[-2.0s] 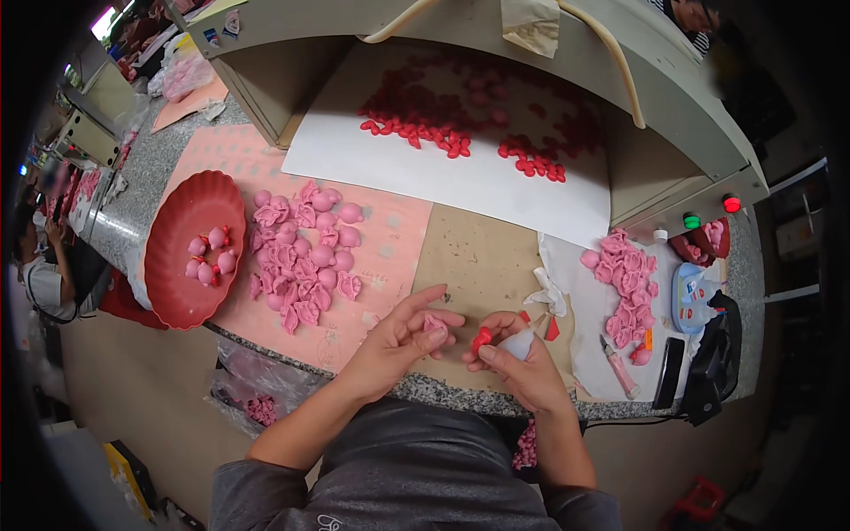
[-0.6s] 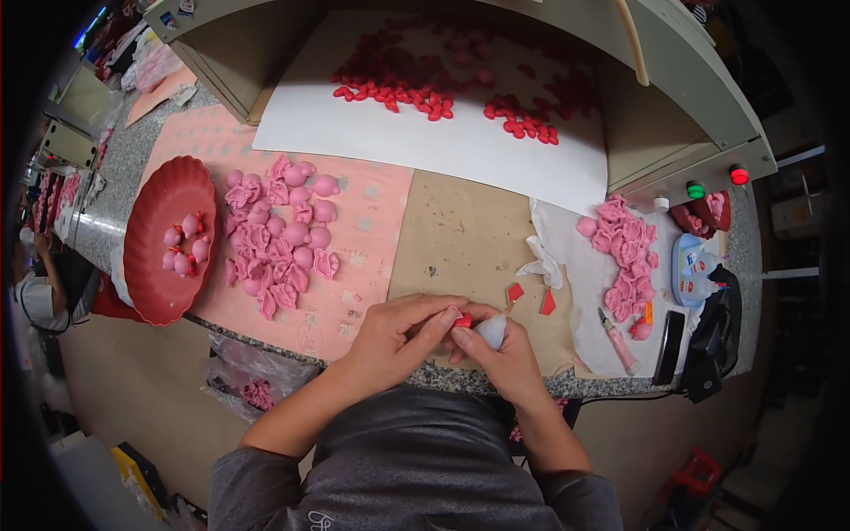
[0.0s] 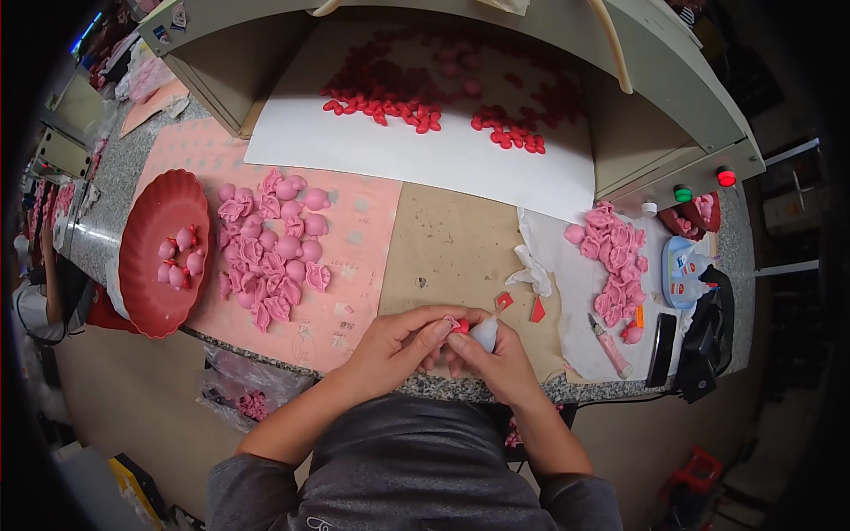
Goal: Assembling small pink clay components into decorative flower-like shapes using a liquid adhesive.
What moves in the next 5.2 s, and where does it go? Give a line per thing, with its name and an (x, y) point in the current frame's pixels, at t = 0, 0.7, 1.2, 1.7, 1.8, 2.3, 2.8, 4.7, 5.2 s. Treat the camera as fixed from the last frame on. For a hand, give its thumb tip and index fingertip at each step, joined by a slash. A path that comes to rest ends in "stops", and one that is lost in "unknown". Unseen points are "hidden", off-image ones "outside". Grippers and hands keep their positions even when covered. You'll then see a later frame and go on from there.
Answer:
translucent glue bottle: (485, 333) (486, 330) (490, 347) (518, 347) (524, 343) (507, 348) (503, 348) (503, 356) (502, 357)
pink ruffled half-shell: (450, 324) (451, 318) (428, 306) (432, 334) (430, 335) (432, 335) (432, 336) (437, 326) (434, 319)
small red molded piece: (461, 325) (462, 324) (430, 323) (417, 336) (415, 336) (419, 333) (420, 334) (423, 334) (428, 331)
left hand: (444, 326)/(463, 314) (444, 335)/(459, 312) (413, 317)/(432, 288) (401, 323)/(433, 310) (401, 323)/(434, 312) (404, 319)/(438, 314) (404, 319)/(439, 315) (408, 324)/(434, 305) (411, 334)/(427, 298)
right hand: (456, 336)/(452, 327) (459, 328)/(452, 322) (464, 349)/(461, 329) (521, 354)/(516, 334) (525, 352)/(519, 331) (483, 357)/(510, 332) (478, 358)/(505, 334) (473, 368)/(509, 339) (470, 370)/(510, 339)

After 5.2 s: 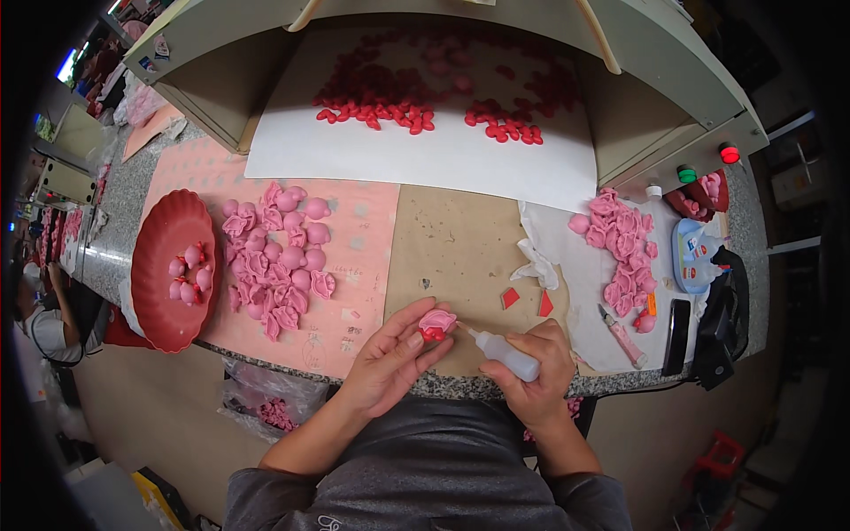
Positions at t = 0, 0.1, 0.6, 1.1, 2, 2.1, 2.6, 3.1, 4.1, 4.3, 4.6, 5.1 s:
right hand: (476, 370)/(514, 338) (476, 370)/(513, 338) (479, 370)/(516, 336) (476, 368)/(513, 335) (461, 373)/(496, 337) (463, 373)/(497, 337) (477, 367)/(510, 334) (489, 360)/(521, 332) (475, 372)/(508, 343) (476, 370)/(509, 341) (482, 369)/(515, 337) (476, 373)/(504, 343)

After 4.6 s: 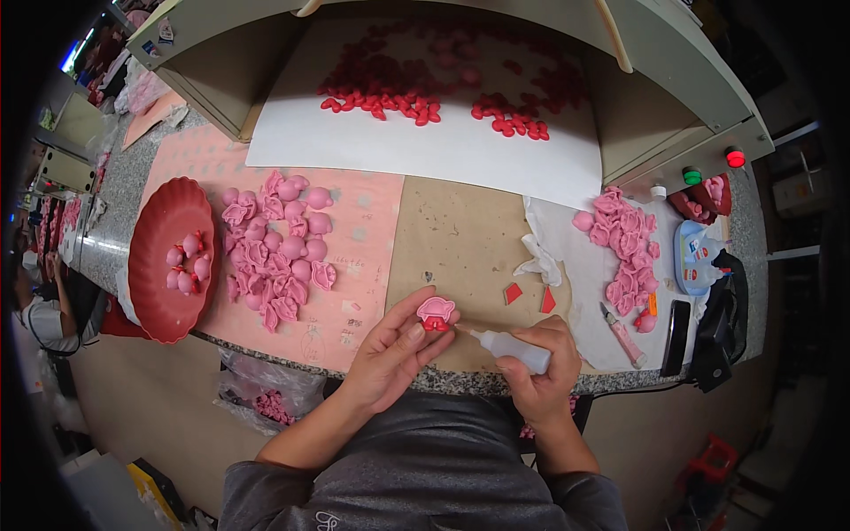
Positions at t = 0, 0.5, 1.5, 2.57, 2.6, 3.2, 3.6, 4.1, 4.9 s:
translucent glue bottle: (515, 352) (504, 356) (498, 341) (570, 327) (553, 331) (513, 350) (505, 339) (514, 349) (499, 357)
pink ruffled half-shell: (436, 309) (438, 309) (441, 314) (416, 324) (419, 323) (422, 327) (422, 325) (437, 330) (449, 344)
small red molded piece: (434, 324) (436, 324) (433, 329) (401, 335) (403, 333) (406, 334) (407, 331) (423, 335) (432, 344)
pink rounded half-shell: hidden hidden hidden (534, 308) (515, 314) (488, 317) (481, 313) (469, 326) (455, 342)
left hand: (419, 328)/(430, 289) (420, 328)/(429, 287) (416, 326)/(439, 297) (380, 321)/(413, 300) (382, 319)/(416, 299) (385, 323)/(417, 302) (388, 323)/(420, 301) (406, 325)/(438, 310) (444, 357)/(447, 324)
right hand: (484, 364)/(518, 332) (478, 368)/(508, 338) (478, 349)/(503, 325) (551, 317)/(559, 295) (528, 325)/(534, 301) (502, 339)/(498, 311) (496, 336)/(492, 302) (475, 346)/(476, 314) (458, 365)/(465, 328)

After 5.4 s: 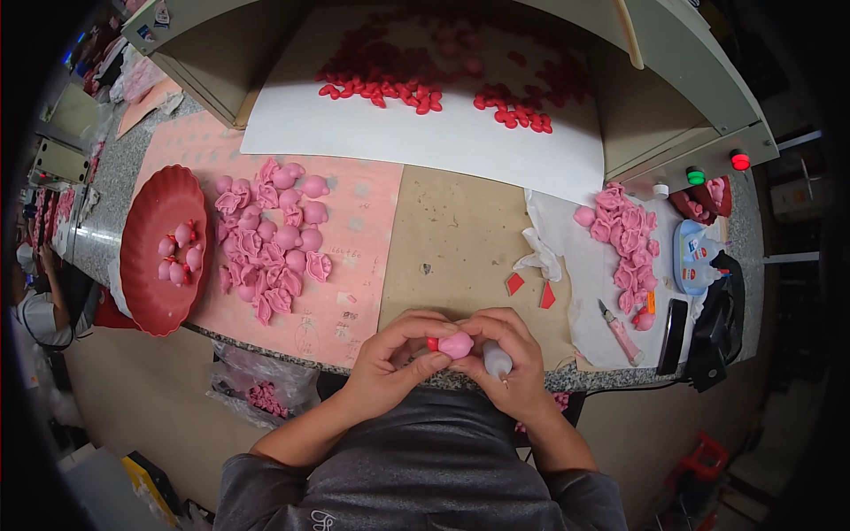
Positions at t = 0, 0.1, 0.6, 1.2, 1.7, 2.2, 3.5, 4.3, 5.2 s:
translucent glue bottle: (497, 360) (498, 360) (499, 346) (499, 336) (499, 335) (493, 344) (487, 347) (487, 343) (493, 334)
pink ruffled half-shell: (450, 346) (451, 347) (437, 334) (436, 326) (437, 324) (439, 329) (437, 329) (440, 318) (453, 311)
small red molded piece: (433, 344) hidden hidden hidden hidden hidden (457, 331) (456, 321) (454, 301)
pink rounded half-shell: (458, 344) (460, 343) (443, 332) (442, 324) (444, 322) (444, 325) (436, 323) (434, 313) (455, 316)
left hand: (441, 360)/(449, 328) (442, 360)/(453, 334) (427, 346)/(430, 324) (429, 338)/(434, 314) (429, 336)/(435, 316) (437, 343)/(437, 309) (434, 336)/(438, 311) (436, 323)/(448, 303) (438, 315)/(451, 293)
right hand: (453, 366)/(464, 329) (455, 364)/(465, 327) (457, 348)/(464, 328) (461, 335)/(464, 318) (467, 332)/(467, 319) (453, 344)/(462, 311) (448, 345)/(461, 313) (448, 340)/(468, 306) (457, 327)/(467, 295)

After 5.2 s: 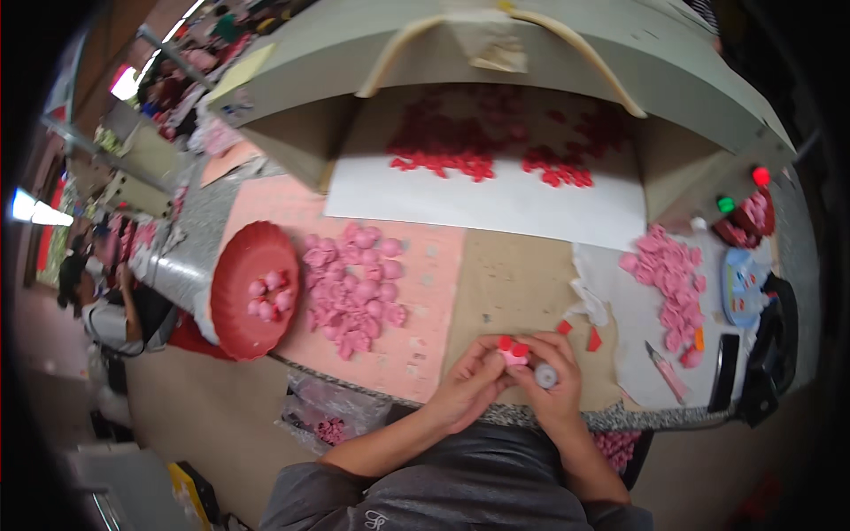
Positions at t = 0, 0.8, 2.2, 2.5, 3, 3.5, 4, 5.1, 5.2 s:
translucent glue bottle: (545, 376) (559, 376) (445, 177) (462, 181) (543, 337) (539, 365) (542, 369) stops
pink ruffled half-shell: (513, 356) (268, 332) stops
small red molded piece: (513, 346) (274, 340) stops
pink rounded half-shell: (514, 360) (268, 331) stops
pink ruffled half-shell: hidden hidden hidden (449, 324) (468, 335) (495, 344) (502, 357) (510, 361) (509, 359)
small red molded piece: hidden hidden hidden hidden (504, 332) (508, 347) (514, 357) (520, 362) (520, 361)
left hand: (497, 358)/(510, 339) (344, 244)/(338, 222) (439, 309)/(444, 284) (466, 337)/(465, 312) (461, 337)/(471, 314) (493, 353)/(498, 328) (495, 361)/(510, 347) (504, 365)/(520, 346) (502, 362)/(518, 342)
right hand: (514, 369)/(523, 341) (529, 368)/(530, 347) (459, 174)/(450, 168) (468, 183)/(457, 170) (506, 338)/(506, 316) (507, 358)/(509, 339) (509, 367)/(505, 360) (515, 372)/(513, 363) (515, 372)/(513, 363)

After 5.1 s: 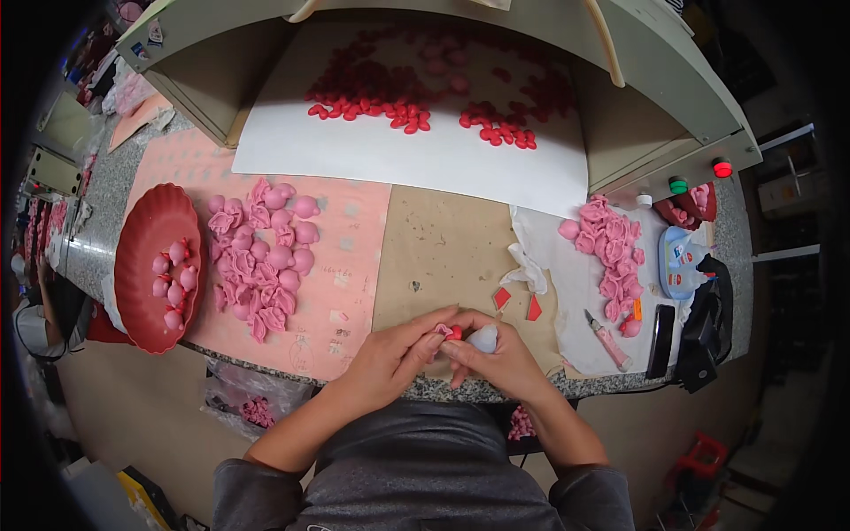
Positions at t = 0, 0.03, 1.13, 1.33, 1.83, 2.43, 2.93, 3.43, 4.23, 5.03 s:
translucent glue bottle: (482, 340) (482, 338) (463, 358) (480, 355) (528, 338) (498, 350) stops
pink ruffled half-shell: (442, 331) (441, 329) (434, 323) (409, 316) (421, 339) (421, 342) (423, 343) (424, 342) (425, 341) (430, 332)
small red molded piece: (454, 332) (454, 330) (440, 340) (410, 333) (405, 341) (408, 340) (409, 340) (411, 341) (412, 340) (418, 342)
left hand: (437, 336)/(452, 314) (435, 333)/(450, 310) (426, 349)/(432, 304) (389, 322)/(409, 290) (387, 327)/(424, 314) (393, 325)/(430, 315) (394, 328)/(431, 317) (396, 327)/(431, 317) (397, 327)/(432, 317) (402, 334)/(426, 312)
right hand: (449, 342)/(445, 332) (449, 343)/(445, 332) (452, 341)/(430, 337) (455, 358)/(452, 339) (519, 351)/(522, 322) (476, 362)/(500, 337) (471, 364)/(497, 339) stops

